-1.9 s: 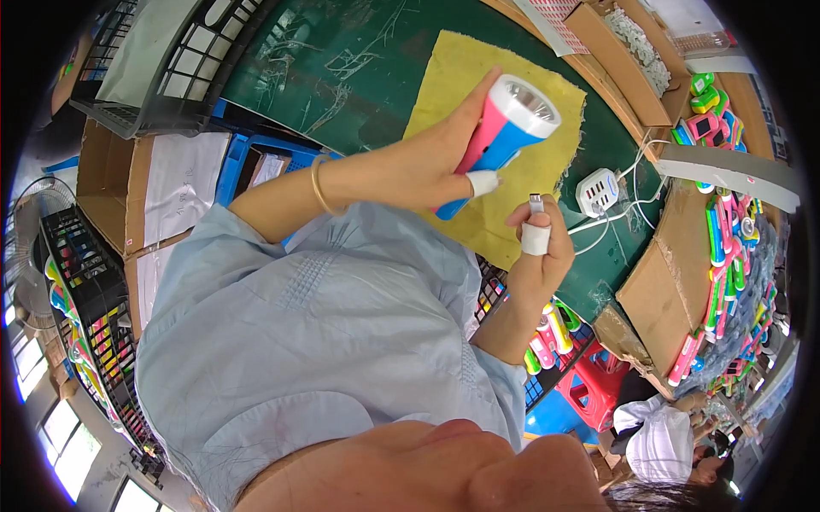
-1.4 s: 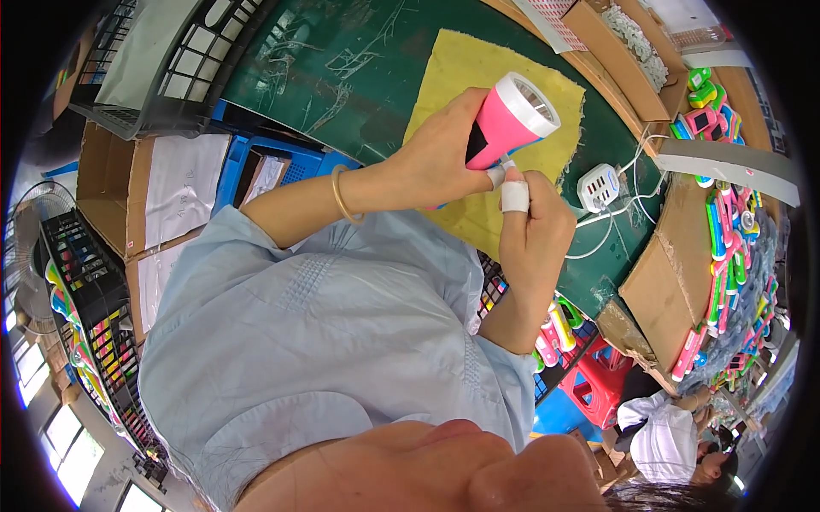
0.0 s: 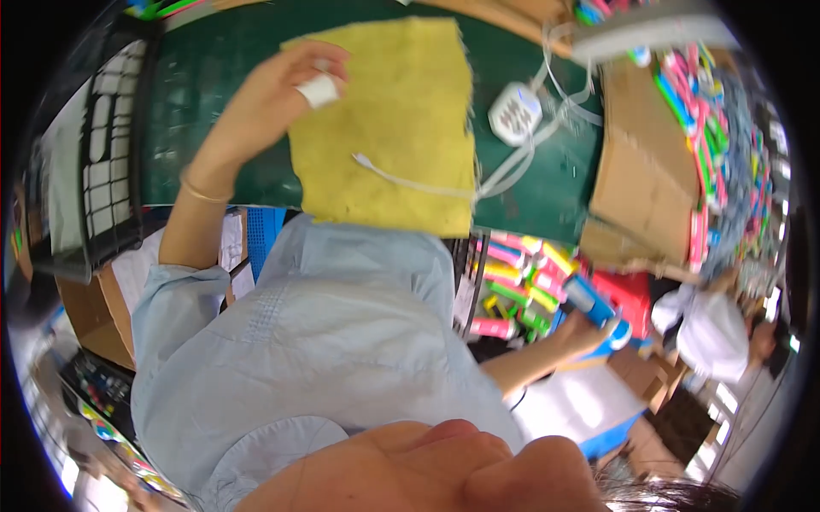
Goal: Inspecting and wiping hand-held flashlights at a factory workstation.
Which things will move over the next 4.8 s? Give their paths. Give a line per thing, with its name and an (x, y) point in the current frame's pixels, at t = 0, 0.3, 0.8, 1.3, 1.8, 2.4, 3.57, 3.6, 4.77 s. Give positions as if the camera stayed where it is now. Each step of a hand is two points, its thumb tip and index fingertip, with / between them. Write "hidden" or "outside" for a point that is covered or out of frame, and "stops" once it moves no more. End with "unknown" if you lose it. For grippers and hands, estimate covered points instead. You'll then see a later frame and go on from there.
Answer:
pink and blue flashlight: (593, 307) (477, 110) hidden hidden hidden hidden hidden hidden hidden
pink and blue flashlight: hidden hidden hidden outside (424, 118) (374, 160) (359, 171) (360, 169) (352, 113)
white USB charging cable: (429, 188) (429, 188) (429, 188) (429, 188) (429, 188) (500, 181) (507, 177) (506, 177) (496, 181)
left hand: (332, 88)/(350, 63) (460, 191)/(462, 153) unknown
right hand: (616, 318)/(616, 302) (477, 138)/(492, 106) (429, 133)/(427, 117) (418, 142)/(413, 127) (391, 132)/(427, 89) (402, 187)/(391, 163) (434, 166)/(429, 153) (434, 167)/(429, 154) (386, 210)/(384, 198)

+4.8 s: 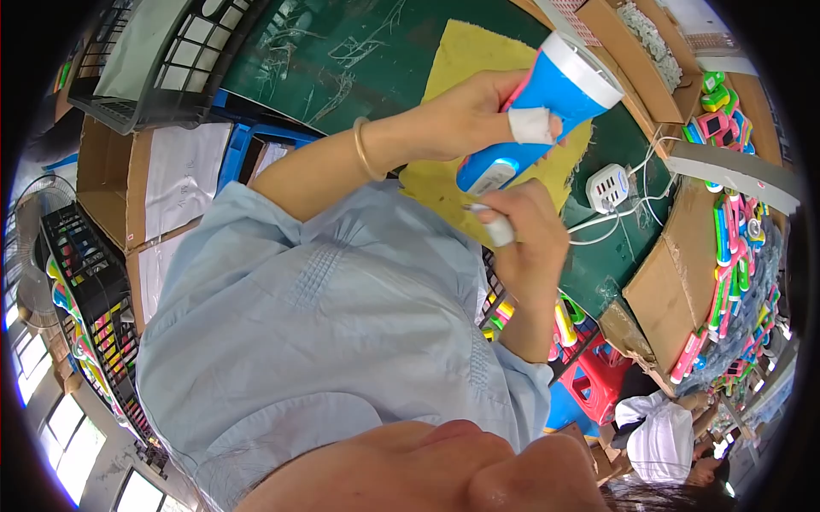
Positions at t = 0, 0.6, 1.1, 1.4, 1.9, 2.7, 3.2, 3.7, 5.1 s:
pink and blue flashlight: (538, 115) (517, 99) (519, 220) (502, 143) (508, 131) (500, 126) (444, 207) (420, 192) hidden
white USB charging cable: (583, 227) (581, 223) (582, 222) (573, 224) (604, 215) (577, 225) (552, 219) (543, 191) (595, 214)
left hand: (554, 130)/(562, 121) (518, 66)/(541, 75) (488, 241)/(543, 182) (497, 203)/(516, 127) (517, 163)/(524, 89) (502, 154)/(494, 93) (431, 250)/(423, 218) (428, 230)/(420, 222) (436, 70)/(434, 8)
right hand: (487, 207)/(495, 196) (460, 236)/(473, 208) (469, 176)/(481, 165) (498, 185)/(510, 159) (555, 180)/(538, 192) (521, 165)/(520, 166) (469, 173)/(494, 148) (487, 141)/(481, 130) (585, 125)/(584, 86)

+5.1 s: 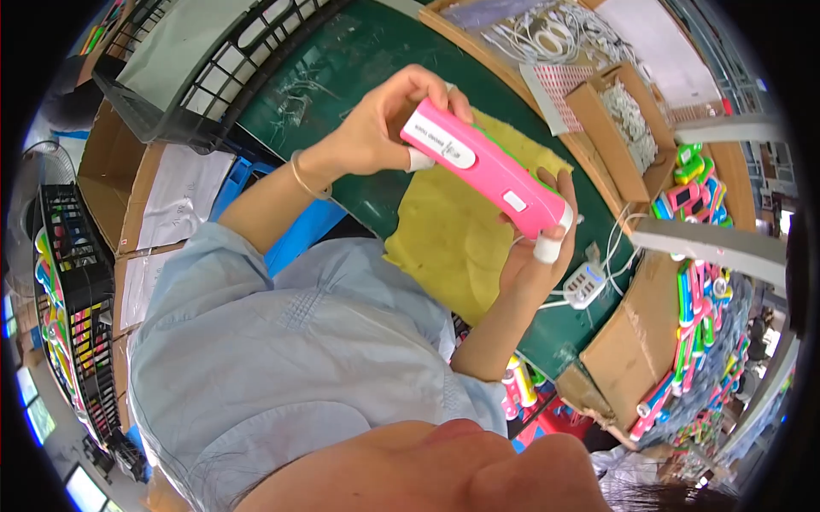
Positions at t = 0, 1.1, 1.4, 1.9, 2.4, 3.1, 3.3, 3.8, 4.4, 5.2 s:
pink and green flashlight: (487, 169) (468, 231) (481, 228) (505, 143) (493, 188) (451, 196) (460, 272) (472, 229) (476, 223) (478, 183)
white USB charging cable: (553, 293) (557, 306) (549, 310) (561, 327) (537, 307) (509, 302) (526, 301) (545, 304) stops
left hand: (437, 159)/(447, 104) (500, 221)/(502, 219) (521, 205)/(524, 211) (538, 166)/(504, 97) (533, 180)/(526, 184) (433, 132)/(503, 165) (442, 297)/(496, 253) (465, 268)/(484, 194) (481, 263)/(495, 161) (483, 238)/(484, 171)
right hand: (554, 219)/(561, 179) (536, 275)/(551, 251) (512, 280)/(512, 261) (526, 266)/(533, 255) (501, 232)/(506, 219) (414, 305)/(431, 292) (427, 270)/(462, 242) (502, 272)/(490, 277) (504, 276)/(492, 284) (505, 290)/(519, 264)

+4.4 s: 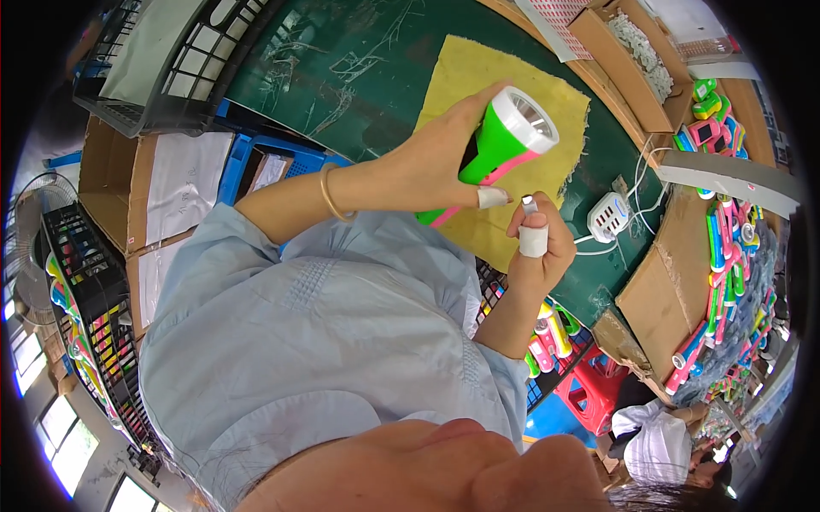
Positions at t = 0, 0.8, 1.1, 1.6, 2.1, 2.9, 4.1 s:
pink and green flashlight: (489, 154) (484, 111) (503, 192) (500, 199) (497, 203) (494, 218) (498, 218)
left hand: (501, 197)/(499, 86) (500, 170)/(489, 98) (505, 229)/(513, 157) (498, 246)/(505, 160) (496, 231)/(507, 169) (494, 248)/(507, 192) (477, 232)/(505, 235)
right hand: (528, 208)/(516, 220) (531, 224)/(543, 193) (459, 239)/(536, 144) (429, 226)/(517, 150) unknown

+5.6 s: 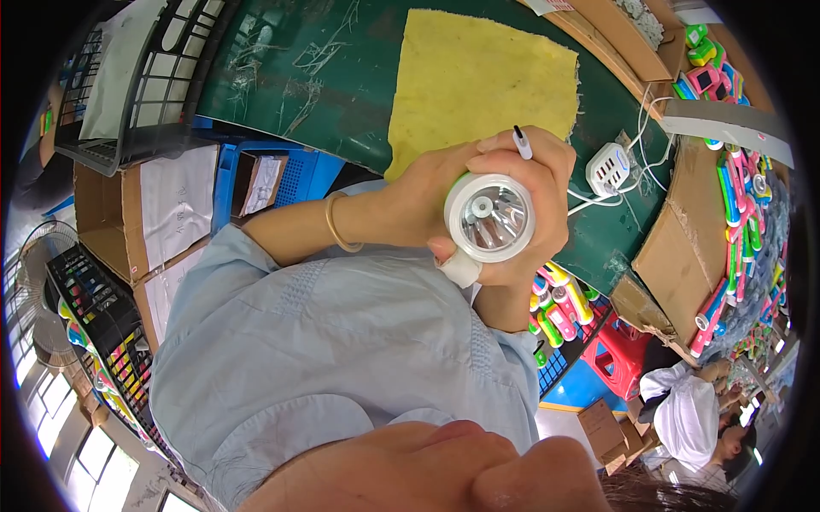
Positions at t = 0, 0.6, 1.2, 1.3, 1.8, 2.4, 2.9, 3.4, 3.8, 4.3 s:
pink and green flashlight: (488, 216) (485, 211) (482, 209) (488, 211) (490, 216) (485, 213) (484, 216) (489, 212) (492, 210) (504, 193)
white USB charging cable: (577, 197) (575, 203) (575, 203) (577, 202) (578, 193) (574, 197) (574, 200) (576, 203) (581, 212) (592, 204)
left hand: (486, 236)/(507, 165) (465, 211)/(490, 227) (486, 226)/(494, 165) (485, 230)/(496, 171) (490, 240)/(512, 171) (467, 261)/(485, 232) (465, 242)/(495, 235) (482, 237)/(507, 176) (487, 225)/(498, 178) (497, 204)/(494, 158)
right hand: (413, 246)/(479, 158) (427, 216)/(484, 154) (403, 223)/(483, 153) (412, 232)/(484, 155) (420, 248)/(474, 158) (411, 240)/(479, 152) (409, 244)/(478, 155) (414, 235)/(481, 151) (409, 211)/(499, 154) (424, 168)/(521, 143)

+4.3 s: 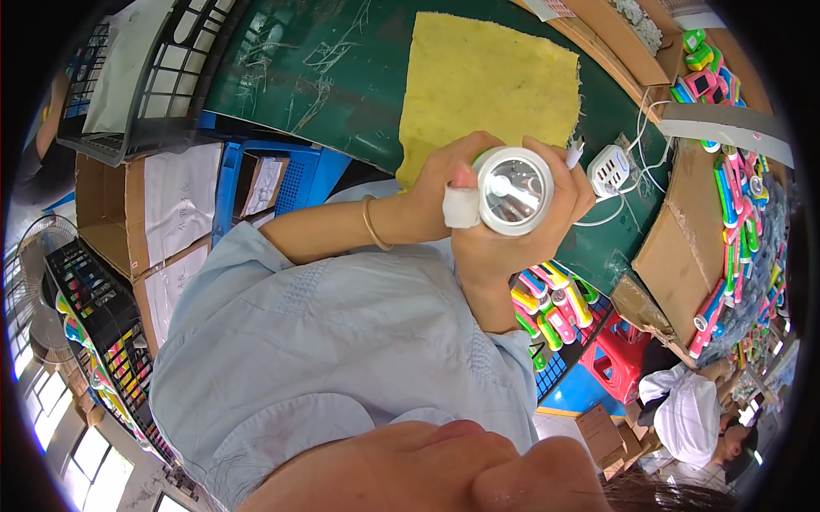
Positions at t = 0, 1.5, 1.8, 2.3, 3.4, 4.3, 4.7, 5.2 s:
blue and yellow flashlight: hidden outside outside (560, 108) (496, 107) (493, 99) (489, 102) (472, 102)
white USB charging cable: (594, 201) (599, 196) (575, 213) (585, 208) (584, 209) (599, 201) (592, 200) (557, 219)
left hand: (502, 203)/(499, 158) outside outside (481, 167)/(495, 123) (516, 60)/(537, 85) (531, 74)/(526, 81) (523, 74)/(525, 80) (469, 32)/(505, 61)
right hand: (436, 164)/(528, 142) (547, 152)/(542, 135) (511, 138)/(508, 124) (524, 117)/(542, 123) (528, 162)/(521, 144) (511, 148)/(511, 135) (511, 165)/(514, 149) (465, 226)/(460, 213)

